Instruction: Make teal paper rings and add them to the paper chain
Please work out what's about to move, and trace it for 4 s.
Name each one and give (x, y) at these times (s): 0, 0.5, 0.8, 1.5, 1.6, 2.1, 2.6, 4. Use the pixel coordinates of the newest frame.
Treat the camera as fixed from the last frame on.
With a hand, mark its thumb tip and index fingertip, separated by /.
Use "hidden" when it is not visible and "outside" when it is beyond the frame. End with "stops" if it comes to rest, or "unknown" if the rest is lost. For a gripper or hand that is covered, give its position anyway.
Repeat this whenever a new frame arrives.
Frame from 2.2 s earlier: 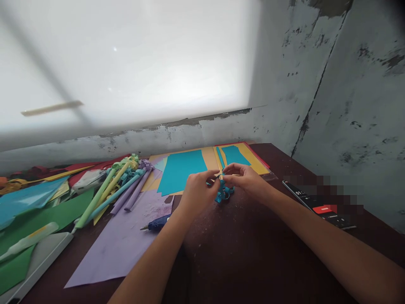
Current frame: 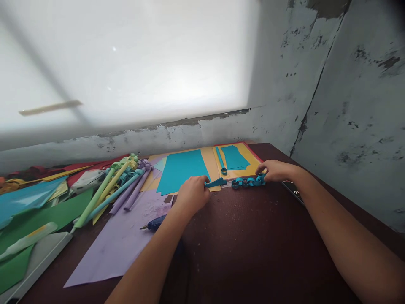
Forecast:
left hand: (203, 187)/(209, 184) (202, 185)/(204, 188) (202, 185)/(204, 190) (202, 185)/(205, 190) (202, 186)/(205, 190) (202, 186)/(206, 190) (203, 186)/(206, 190) (202, 191)/(204, 193)
right hand: (266, 180)/(256, 177) (256, 175)/(250, 171) (244, 187)/(240, 186) (241, 185)/(239, 185) (243, 186)/(239, 186) (239, 188)/(237, 187) (240, 190)/(239, 193) (271, 169)/(261, 164)

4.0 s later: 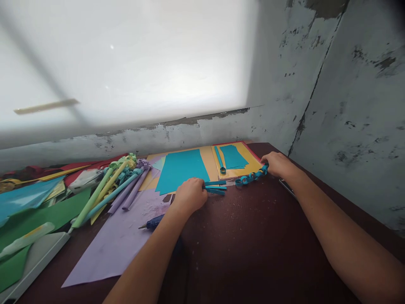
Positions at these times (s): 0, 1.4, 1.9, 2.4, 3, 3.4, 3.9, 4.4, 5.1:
teal paper chain: (252, 177) (260, 171) stops
teal paper strip: (216, 189) (216, 189) (218, 188) (218, 179) (225, 185) (225, 191) (220, 191) (220, 175) (215, 182)
left hand: (201, 190)/(203, 192) (202, 191)/(204, 191) (205, 188)/(211, 187) (215, 180)/(217, 179) (218, 175)/(219, 173) (221, 178)/(220, 176) (221, 177)/(222, 180) (216, 179)/(219, 177) (210, 182)/(212, 183)
right hand: (270, 169)/(260, 163) (240, 183)/(239, 185) (228, 177)/(232, 181) (221, 182)/(218, 186) (218, 178)/(219, 188) (220, 177)/(218, 178) (219, 176)/(220, 175) (223, 179)/(223, 177) (217, 183)/(216, 183)

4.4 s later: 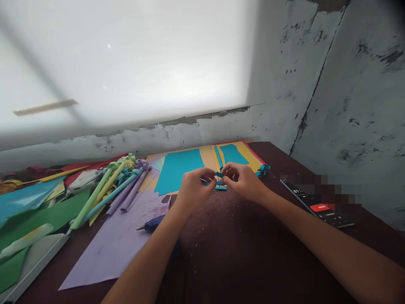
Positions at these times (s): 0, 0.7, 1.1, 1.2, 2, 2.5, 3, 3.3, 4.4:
teal paper strip: (219, 176) (214, 182) (220, 186) (221, 186) (221, 184) (217, 182) (214, 178) stops
left hand: (215, 179)/(218, 177) (209, 183)/(211, 183) (213, 179)/(216, 192) (214, 178)/(217, 193) (215, 177)/(225, 190) (213, 180)/(216, 180) (213, 177)/(219, 180) (214, 178)/(216, 177) (214, 176)/(219, 181)
right hand: (222, 179)/(222, 178) (216, 183)/(215, 183) (213, 182)/(215, 191) (214, 180)/(216, 189) (214, 179)/(219, 190) (213, 179)/(221, 192) (215, 176)/(222, 192) stops

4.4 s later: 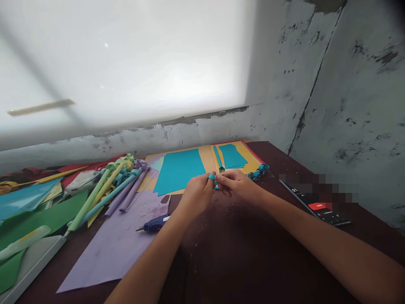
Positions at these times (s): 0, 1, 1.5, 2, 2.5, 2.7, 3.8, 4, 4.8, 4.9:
left hand: (213, 176)/(218, 181) (213, 180)/(213, 175) (211, 183)/(214, 178) (214, 181)/(218, 193) (213, 181)/(214, 188) stops
right hand: (214, 174)/(222, 191) (213, 176)/(222, 192) (211, 180)/(219, 195) (211, 180)/(220, 197) (281, 160)/(287, 165) (280, 165)/(286, 170) (272, 164)/(280, 171) stops

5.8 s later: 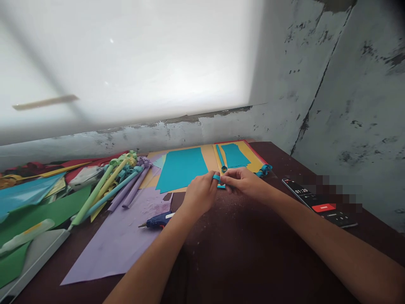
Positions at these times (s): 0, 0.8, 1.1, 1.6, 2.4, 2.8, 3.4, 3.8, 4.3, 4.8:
left hand: (216, 178)/(220, 185) (218, 175)/(224, 182) (216, 171)/(223, 178) (217, 173)/(225, 176) (216, 172)/(217, 168) (216, 175)/(220, 172) (217, 174)/(223, 184) (216, 175)/(217, 163) (217, 175)/(220, 170) (217, 176)/(221, 176)

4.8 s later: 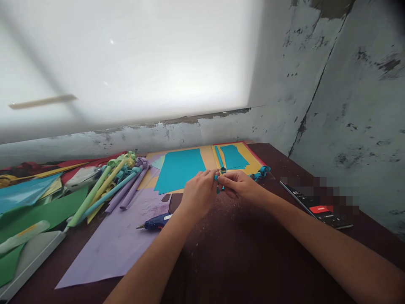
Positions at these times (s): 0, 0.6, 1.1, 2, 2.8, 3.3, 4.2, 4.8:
teal paper strip: (217, 182) (220, 187) (220, 179) (223, 186) (228, 191) (228, 194) stops
left hand: (216, 178)/(220, 177) (217, 180)/(220, 172) (218, 180)/(221, 171) (217, 167)/(223, 172) (225, 174)/(225, 172) (227, 177)/(224, 175) stops
right hand: (219, 177)/(224, 191) (217, 176)/(224, 193) (218, 178)/(226, 190) (218, 181)/(219, 183) (222, 177)/(224, 173) (226, 177)/(227, 176) stops

